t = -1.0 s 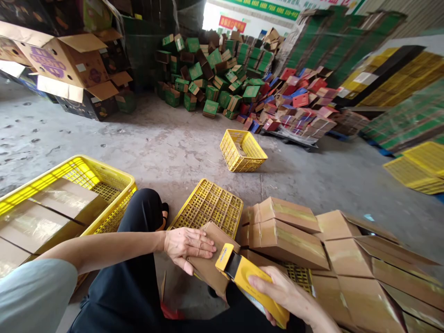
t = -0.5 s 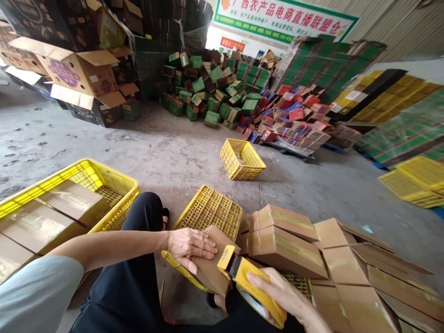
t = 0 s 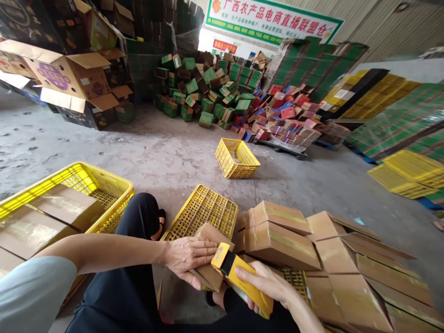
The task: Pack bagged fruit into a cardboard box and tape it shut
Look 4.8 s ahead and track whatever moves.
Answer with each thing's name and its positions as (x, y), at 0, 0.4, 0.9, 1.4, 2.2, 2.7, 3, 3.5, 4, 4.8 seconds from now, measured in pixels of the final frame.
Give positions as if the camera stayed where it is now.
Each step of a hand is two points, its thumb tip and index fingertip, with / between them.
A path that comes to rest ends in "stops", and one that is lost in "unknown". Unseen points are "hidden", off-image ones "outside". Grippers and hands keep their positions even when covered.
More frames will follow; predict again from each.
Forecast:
small brown cardboard box: (210, 256) (211, 254) (211, 252) (212, 255) (213, 253) (210, 253) (207, 250) (199, 246) stops
yellow tape dispenser: (242, 278) (245, 277) (257, 288) (259, 293) (262, 300) (250, 297) (245, 292) (230, 280) (221, 250) (197, 230)
left hand: (199, 294)/(219, 257) (203, 285)/(220, 256) (198, 285)/(217, 253) (212, 305)/(233, 266) (210, 300)/(229, 265) (201, 271)/(212, 236) (199, 248)/(203, 225) (191, 221)/(193, 214) (189, 216)/(193, 217) (175, 209)/(187, 212)
right hand: (233, 264)/(241, 282) (236, 265)/(244, 285) (247, 272)/(256, 288) unknown

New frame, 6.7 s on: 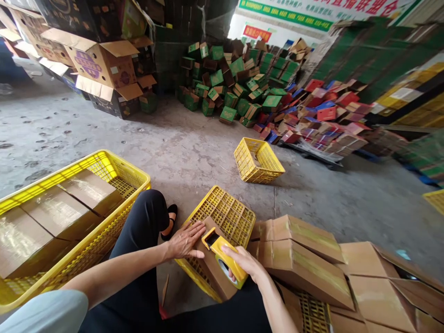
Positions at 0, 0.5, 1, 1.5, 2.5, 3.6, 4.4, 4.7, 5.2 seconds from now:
yellow tape dispenser: (225, 256) (227, 255) (230, 262) (228, 264) (237, 277) (239, 280) (243, 287) (244, 286) (250, 297)
left hand: (204, 260)/(209, 228) (203, 267)/(213, 229) (202, 267)/(213, 231) (206, 269)/(217, 234) (206, 273)/(219, 240) (209, 280)/(223, 244) (215, 290)/(227, 251) stops
right hand: (223, 245)/(226, 260) (223, 243)/(226, 257) (226, 248)/(228, 265) (225, 250)/(227, 265) (234, 262)/(235, 278) (235, 263)/(237, 279) (240, 270)/(241, 284) (239, 269)/(240, 285) (245, 279)/(250, 298)

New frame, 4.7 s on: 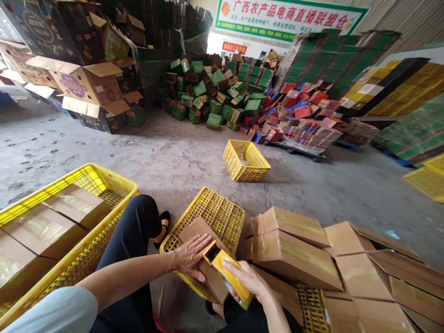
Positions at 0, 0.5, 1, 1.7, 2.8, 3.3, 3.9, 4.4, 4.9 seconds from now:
yellow tape dispenser: (229, 274) (234, 283) (234, 283) (234, 284) (239, 293) (245, 304) (236, 293) (237, 295) (243, 304)
left hand: (203, 282)/(213, 243) (201, 285)/(214, 246) (205, 290)/(218, 253) (202, 287)/(216, 251) (204, 296)/(221, 258) (203, 288)/(222, 259) (195, 277)/(216, 253) (206, 295)/(223, 261) (204, 292)/(222, 261)
right hand: (223, 258)/(226, 274) (228, 266)/(235, 284) unknown

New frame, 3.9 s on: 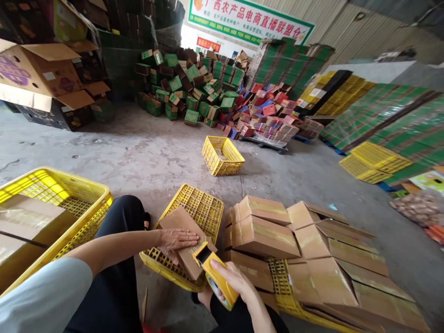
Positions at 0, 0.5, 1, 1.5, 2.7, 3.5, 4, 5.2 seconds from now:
yellow tape dispenser: (216, 275) (218, 276) (223, 282) (223, 285) (228, 293) (234, 303) (235, 302) (230, 295)
left hand: (178, 269)/(198, 243) (189, 283)/(204, 249) (188, 281)/(203, 249) (192, 292)/(208, 258) (194, 297)/(212, 262) (193, 299)/(212, 267) (194, 296)/(213, 271) (180, 215)/(175, 214)
right hand: (211, 258)/(215, 278) (212, 259)/(215, 279) (216, 264)/(221, 288) (215, 267)/(221, 288) (222, 276)/(225, 298) (226, 286)/(230, 301) (229, 287)/(233, 304) (223, 279)/(228, 299)

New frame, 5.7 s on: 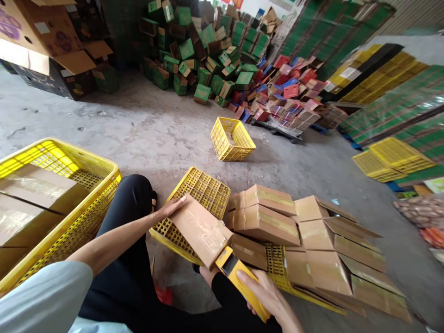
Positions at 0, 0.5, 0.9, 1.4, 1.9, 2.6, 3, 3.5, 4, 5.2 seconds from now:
small brown cardboard box: (201, 229) (200, 246) (187, 243) (192, 243) (197, 238) (190, 235) (192, 233) (192, 231) (192, 232) (195, 236)
yellow tape dispenser: (243, 283) (234, 274) (221, 254) (222, 266) (226, 258) (232, 256) (230, 255) (238, 258) (237, 258) (245, 266)
left hand: (187, 197)/(187, 201) (186, 209)/(191, 211) (180, 246)/(202, 222) (171, 263)/(199, 243) (170, 258)/(193, 239) (158, 263)/(186, 237) (168, 274)/(195, 248) (166, 270)/(191, 246) (175, 279)/(203, 251) (190, 283)/(212, 258)
right hand: (236, 269)/(241, 281) (224, 254)/(233, 276) (212, 236)/(221, 256) (213, 249)/(221, 269) (214, 242)/(223, 257) (222, 243)/(233, 256) (219, 245)/(232, 257) (226, 247)/(238, 258) (226, 248)/(238, 260) (238, 259)/(245, 266)

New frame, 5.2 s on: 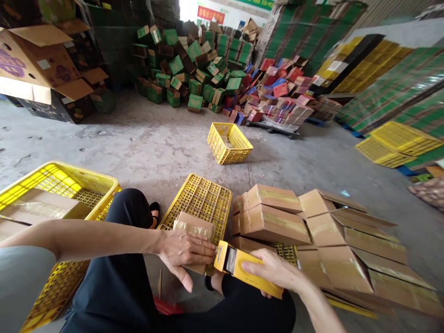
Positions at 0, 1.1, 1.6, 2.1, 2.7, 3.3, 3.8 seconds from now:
small brown cardboard box: (194, 242) (192, 244) (189, 239) (193, 238) stops
yellow tape dispenser: (248, 269) (237, 265) (226, 259) (203, 235) (196, 228) (200, 232) (198, 233)
left hand: (191, 293)/(214, 264) (185, 252)/(198, 229) (169, 214)/(182, 224) (171, 200)/(179, 201) (176, 215)/(183, 203) (179, 225)/(186, 213) (183, 203)/(185, 201)
right hand: (239, 262)/(249, 270) (228, 260)/(237, 268) (219, 252)/(226, 262) (198, 225)/(203, 239) (187, 213)/(192, 228) (194, 220)/(198, 235) (193, 221)/(196, 237)

